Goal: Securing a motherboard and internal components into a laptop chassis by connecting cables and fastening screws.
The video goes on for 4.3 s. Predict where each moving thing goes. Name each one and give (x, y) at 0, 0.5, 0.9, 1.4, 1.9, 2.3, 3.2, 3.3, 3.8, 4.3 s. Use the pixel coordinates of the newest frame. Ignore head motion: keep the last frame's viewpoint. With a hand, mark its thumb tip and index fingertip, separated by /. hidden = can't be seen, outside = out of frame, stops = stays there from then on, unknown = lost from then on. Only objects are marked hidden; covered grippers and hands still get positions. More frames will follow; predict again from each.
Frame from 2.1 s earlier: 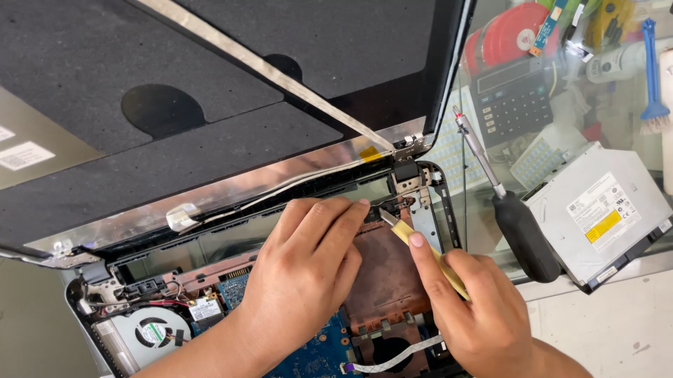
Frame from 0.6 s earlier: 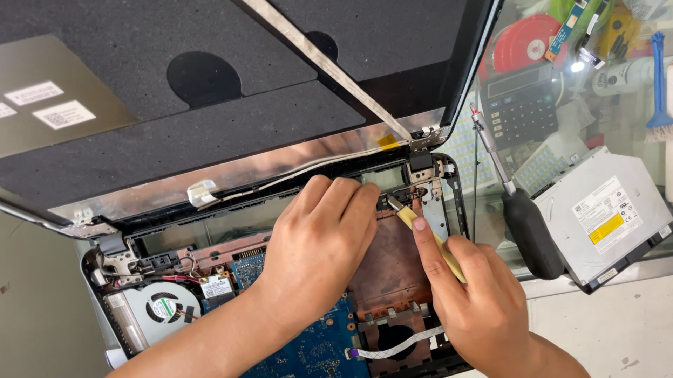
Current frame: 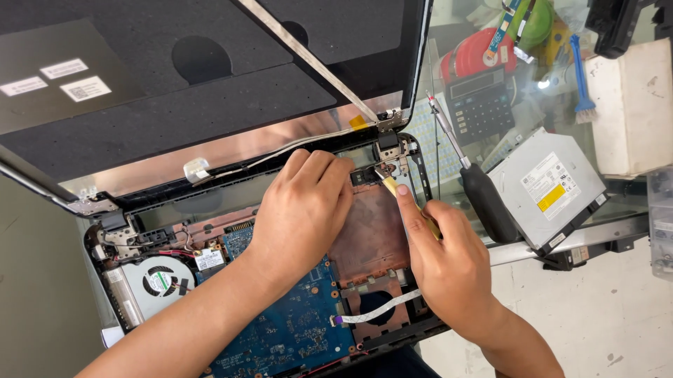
yellow utility knife: (414, 208) (414, 213) (409, 206) (430, 201) (449, 209) (488, 152) (398, 230) (398, 230) hidden hidden
left hand: (344, 175)/(348, 172) (341, 176)/(353, 167) (343, 177)/(354, 168) (359, 194)/(378, 163) (352, 193)/(381, 151) outside (103, 288)/(54, 252) (91, 277)/(62, 243) (104, 244)/(97, 244) (115, 235)/(108, 242)
right hand: (419, 216)/(403, 193) (423, 220)/(409, 196) (419, 215)/(408, 189) (442, 208)/(427, 179) (461, 198)/(458, 163) (496, 146)/(501, 106) (190, 253)/(163, 249) (172, 246)/(145, 242) (175, 232)/(161, 227) (189, 234)/(180, 229)

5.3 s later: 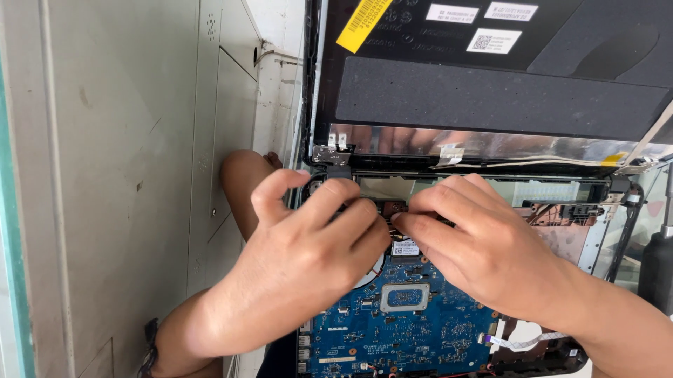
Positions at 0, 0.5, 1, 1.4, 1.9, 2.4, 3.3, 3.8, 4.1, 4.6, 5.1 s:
left hand: (353, 206)/(356, 242) (352, 210)/(363, 230) (363, 216)/(364, 238) (378, 247)/(387, 232) (381, 255)/(389, 228) (367, 249)/(394, 243) (295, 238)/(326, 211) (286, 229)/(328, 201) (286, 235)/(302, 176) (286, 231)/(319, 202) (294, 231)/(321, 207)
right hand: (406, 222)/(401, 222) (400, 228)/(397, 221) (401, 224)/(402, 224) (421, 219)/(402, 201) (420, 203)/(410, 205) (530, 217)/(517, 197) (367, 229)/(352, 216) (352, 201)/(353, 216) (350, 206)/(345, 210) (354, 202)/(340, 206) (366, 206)/(366, 201)

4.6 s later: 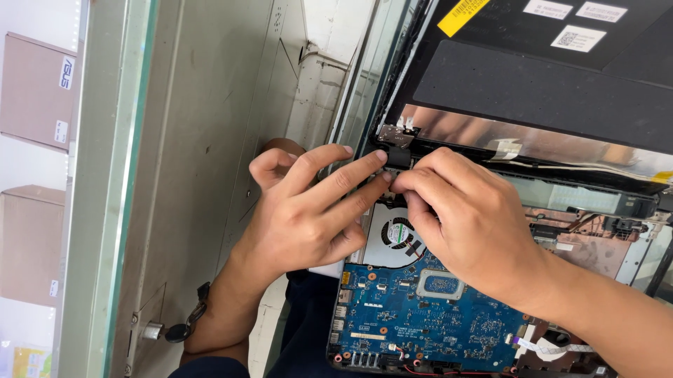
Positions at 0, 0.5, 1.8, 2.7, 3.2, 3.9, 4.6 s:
left hand: (352, 200)/(384, 179) (359, 201)/(386, 183) (407, 187)/(413, 161) outside/(519, 339) (480, 377)/(516, 339) outside/(502, 335) outside/(519, 344)
right hand: (412, 185)/(400, 186) (427, 188)/(427, 183) (618, 329)/(620, 317) (635, 374)/(635, 368) (667, 354)/outside outside outside

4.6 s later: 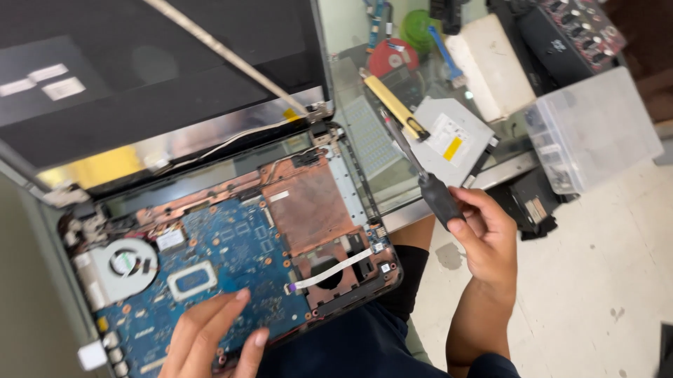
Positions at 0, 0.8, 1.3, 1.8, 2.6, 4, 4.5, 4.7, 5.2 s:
black-handled screwdriver: (423, 175) (352, 263) (328, 275) (304, 305) (410, 231) (518, 200) (513, 206) (514, 205) (508, 208)
left hand: (263, 328)/(249, 291) (285, 275)/(269, 264) (261, 283)/(238, 272) (230, 282)/(224, 269) (166, 288)/(163, 258) (368, 103)/(396, 100) (354, 114)/(398, 89) (355, 113)/(397, 94) (354, 109)/(404, 86)
right hand: (452, 220)/(457, 190) (392, 273)/(400, 251) (376, 274)/(373, 282) (328, 336)/(326, 345) (434, 287)/(453, 246) (535, 256)/(543, 225) (528, 252)/(538, 222) (529, 251)/(539, 221) (527, 252)/(534, 227)

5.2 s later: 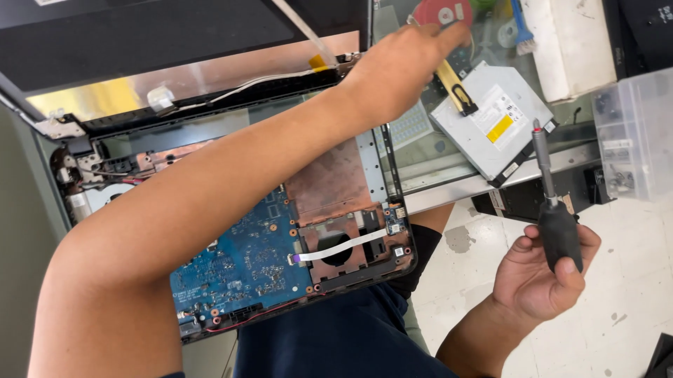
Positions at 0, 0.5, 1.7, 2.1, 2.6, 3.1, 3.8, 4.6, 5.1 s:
black-handled screwdriver: (552, 206) (551, 211) (470, 237) (456, 236) (440, 229) (447, 237) (435, 220) (376, 214) (293, 226)
tiny screw: hidden hidden (361, 232) (352, 223) (337, 214) (339, 212) (336, 216) (317, 215) hidden
left hand: (394, 65)/(460, 42) (436, 28)/(427, 38) (351, 237)/(337, 137) (346, 237)/(333, 148) (330, 225)/(311, 145) (333, 225)/(299, 122) (283, 267)/(259, 229) (253, 261)/(253, 221) (266, 261)/(256, 221)
right hand: (564, 258)/(578, 232) (565, 259)/(580, 234) (527, 270)/(544, 238) (508, 275)/(522, 239) (492, 266)/(504, 233) (494, 279)/(524, 248) (523, 255)/(504, 210) (477, 254)/(475, 187) (382, 250)/(348, 202)

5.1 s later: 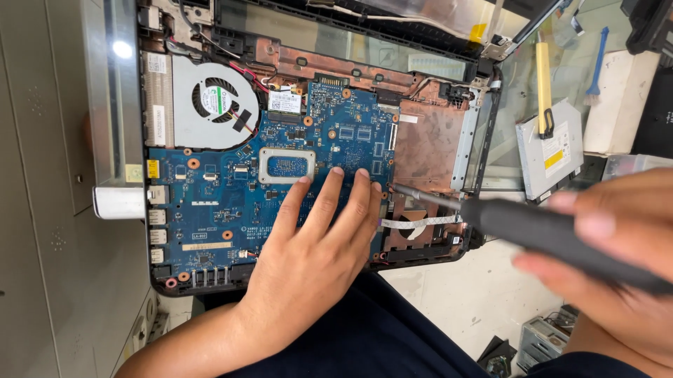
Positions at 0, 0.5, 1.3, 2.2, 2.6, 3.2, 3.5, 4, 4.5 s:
black-handled screwdriver: (471, 210) (482, 195) (542, 210) (606, 166) (605, 151) stops
left hand: (370, 232)/(375, 185) (379, 224)/(381, 188) (435, 207)/(442, 224) (485, 71)/(503, 101) unknown
right hand: (539, 256)/(597, 212) (527, 231)/(604, 178) (659, 236)/(650, 195) (617, 205)/(623, 217) (600, 201)/(619, 196) (582, 233)/(591, 226) (484, 220)/(487, 212) (482, 221)/(485, 209) (474, 219)/(466, 209)

